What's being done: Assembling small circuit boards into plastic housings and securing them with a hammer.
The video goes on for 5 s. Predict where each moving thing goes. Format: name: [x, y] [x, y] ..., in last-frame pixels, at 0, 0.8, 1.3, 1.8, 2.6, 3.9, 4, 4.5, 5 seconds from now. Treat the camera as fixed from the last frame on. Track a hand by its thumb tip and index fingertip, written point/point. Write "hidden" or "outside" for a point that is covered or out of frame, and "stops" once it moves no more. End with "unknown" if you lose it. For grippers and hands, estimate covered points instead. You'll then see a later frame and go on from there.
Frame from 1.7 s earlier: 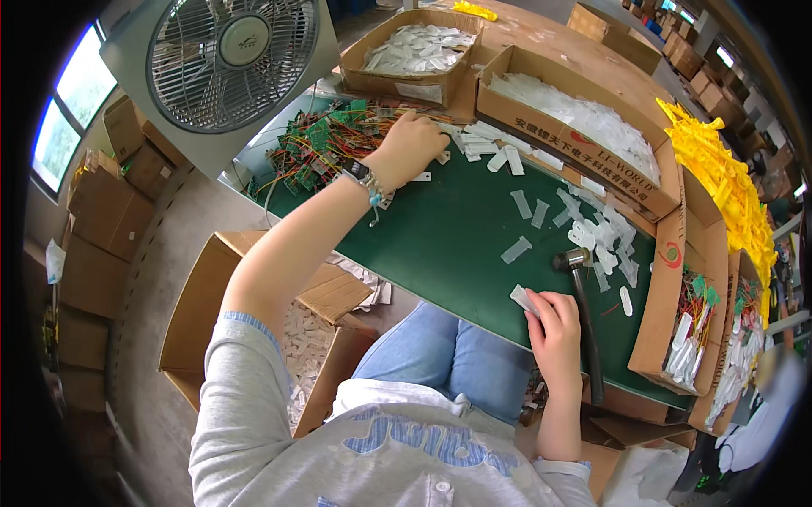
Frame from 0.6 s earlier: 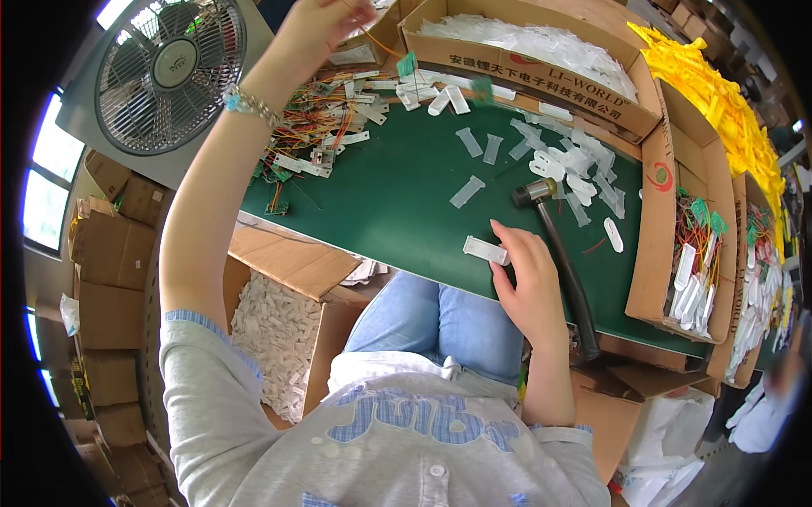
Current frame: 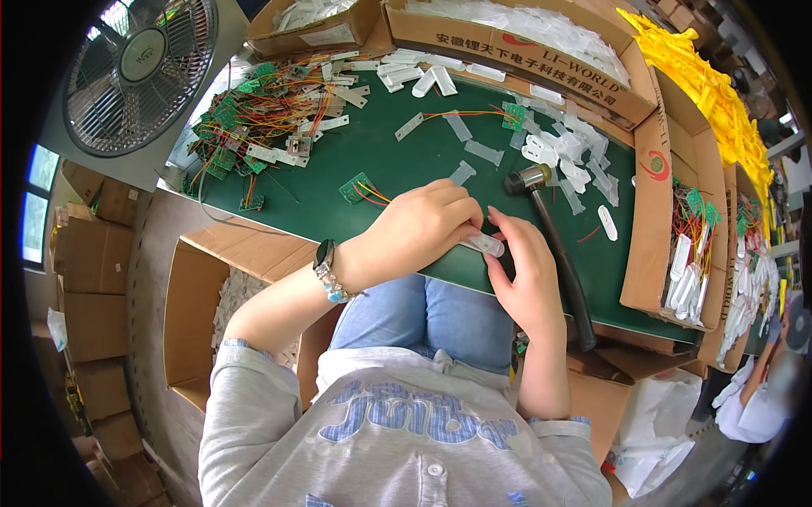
green circuit board with wires and LED strip: [378, 199] [384, 199] [373, 198] [374, 199] [386, 206] [392, 192] stops
translucent plastic cover: hidden hidden hidden hidden hidden hidden hidden [585, 154] [525, 243]
left hand: [469, 231]/[470, 224] [478, 235]/[474, 225] [443, 236]/[445, 225] [440, 242]/[450, 225] [437, 255]/[442, 242] [455, 249]/[464, 230] stops
right hand: [487, 257]/[489, 212] [492, 258]/[489, 221] [493, 268]/[476, 241] [493, 270]/[472, 241] [500, 268]/[472, 243] [532, 215]/[527, 202] [563, 172]/[563, 163] [578, 153]/[589, 152] [538, 260]/[532, 240]

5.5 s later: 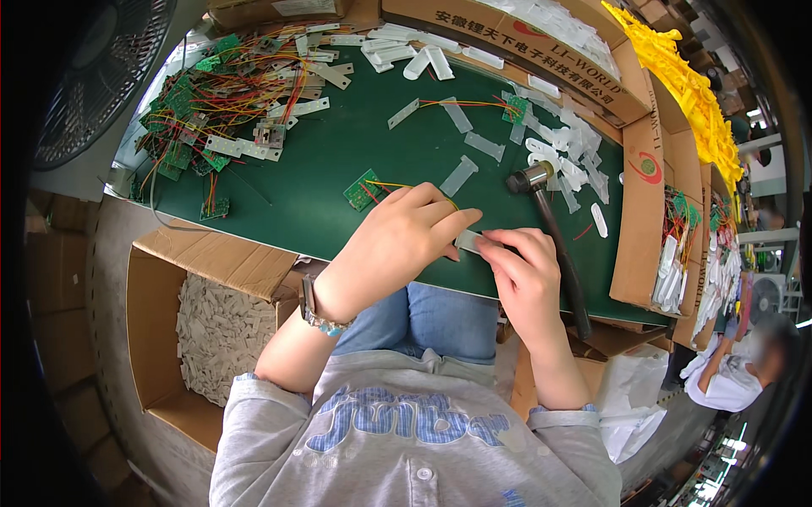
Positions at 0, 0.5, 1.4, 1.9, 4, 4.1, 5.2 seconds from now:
black-handled hammer: [554, 236] [554, 236] [648, 303] [521, 282] [554, 219] stops
white plastic housing: [543, 87] [543, 87] [543, 87] [543, 87] [543, 87] [547, 87] [474, 229]
left hand: [451, 256]/[475, 215] [453, 253]/[462, 236] [456, 247]/[466, 226] [450, 251]/[454, 209] [415, 207]/[447, 171] [417, 207]/[449, 171] [411, 163]/[439, 139]
right hand: [489, 258]/[478, 242] [491, 264]/[480, 243] [572, 344]/[585, 328] [531, 339]/[544, 318] [579, 97]/[576, 86] [555, 93]/[552, 82] [482, 239]/[484, 212]

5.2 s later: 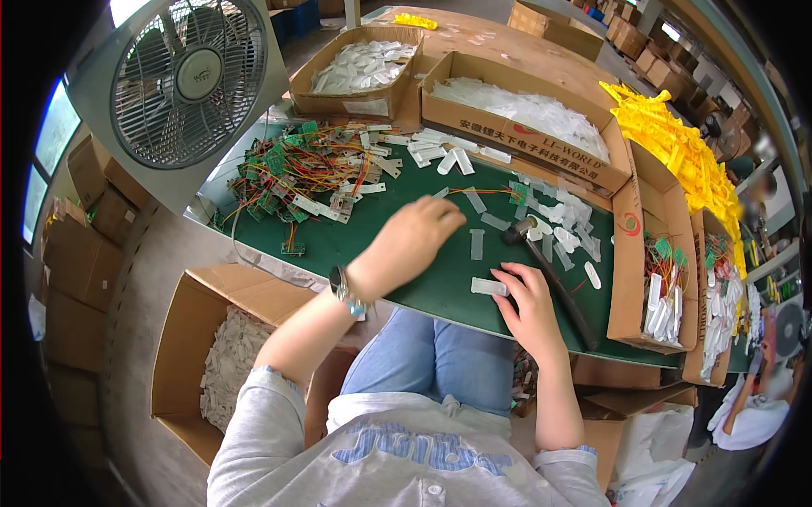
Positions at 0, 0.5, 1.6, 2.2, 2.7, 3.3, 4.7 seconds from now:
green circuit board with wires and LED strip: [482, 191] [490, 176] [424, 252] [422, 251] [427, 245] [423, 243] [411, 255]
left hand: [441, 237]/[462, 219] [466, 160]/[468, 150] [468, 285]/[466, 279] [464, 287]/[461, 281] [466, 284]/[464, 276] [458, 292]/[466, 282] [455, 300]/[471, 281]
right hand: [496, 297]/[496, 274] [490, 298]/[493, 276] [497, 306]/[487, 277] [500, 312]/[483, 292] [497, 311]/[487, 288] [495, 310]/[482, 293] [493, 313]/[478, 296]

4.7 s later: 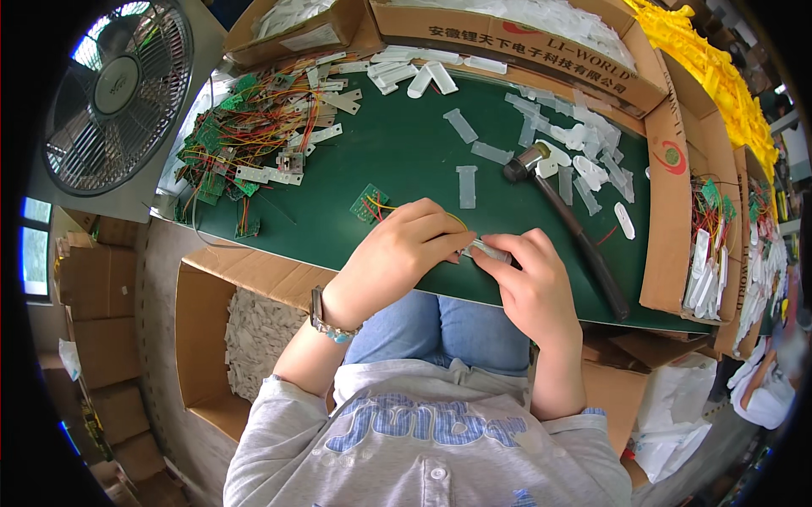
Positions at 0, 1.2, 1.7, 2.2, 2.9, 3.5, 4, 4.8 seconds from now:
green circuit board with wires and LED strip: [386, 208] [402, 199] [403, 199] [402, 198] [402, 198] [407, 207] [404, 218] hidden
translucent plastic cover: hidden [621, 180] [516, 228] [487, 247] [486, 249] [484, 254] hidden hidden
left hand: [448, 257]/[466, 234] [462, 259]/[482, 236] [464, 259]/[476, 227] [466, 261]/[476, 221] [467, 261]/[474, 237] [460, 259]/[476, 236] [461, 272]/[470, 255] [467, 257]/[475, 241]
right hand: [498, 269]/[477, 251] [620, 179]/[620, 170] [534, 248]/[529, 231] [504, 266]/[494, 249] [501, 263]/[485, 248] [497, 270]/[482, 253] [481, 301]/[480, 258] [490, 246]/[481, 215]

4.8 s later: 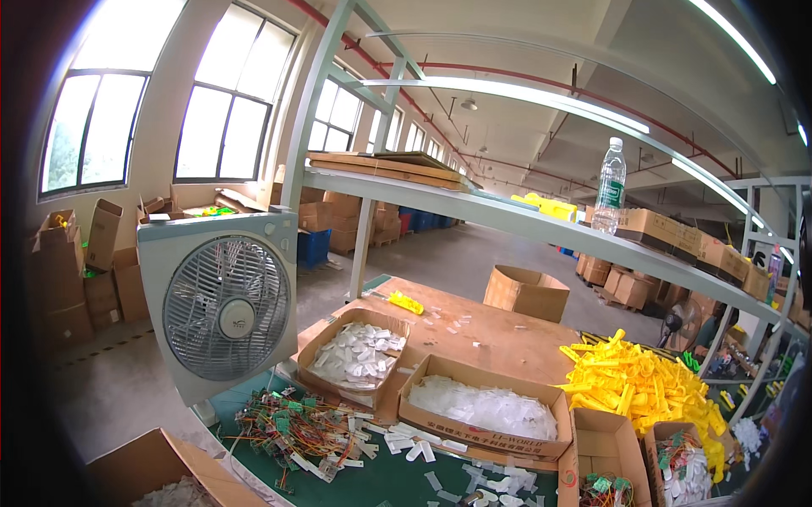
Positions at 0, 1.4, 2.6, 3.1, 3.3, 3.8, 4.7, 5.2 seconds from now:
green circuit board with wires and LED strip: hidden [398, 506] [378, 506] outside outside outside stops

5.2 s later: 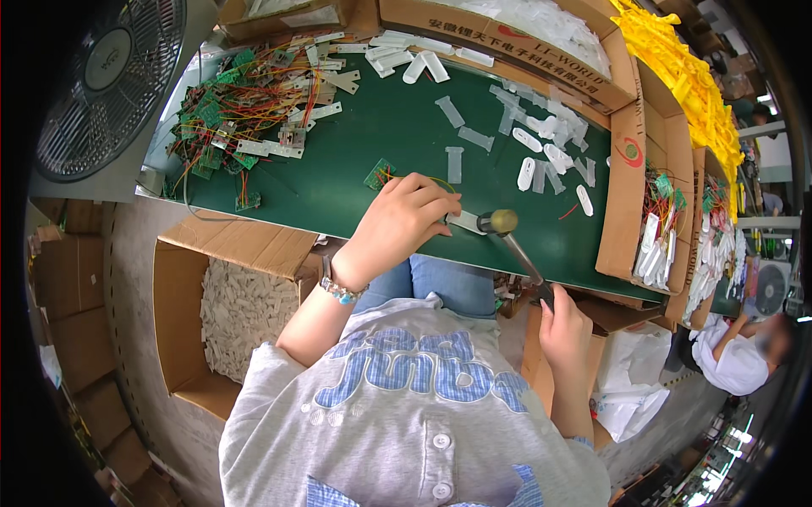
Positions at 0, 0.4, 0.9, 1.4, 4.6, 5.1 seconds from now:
black-handled hammer: [520, 253] [529, 256] [558, 264] [523, 242] [627, 248] [627, 248]
right hand: [550, 299]/[560, 281] [549, 300]/[559, 282] [549, 293]/[562, 278] [539, 284]/[547, 267] unknown

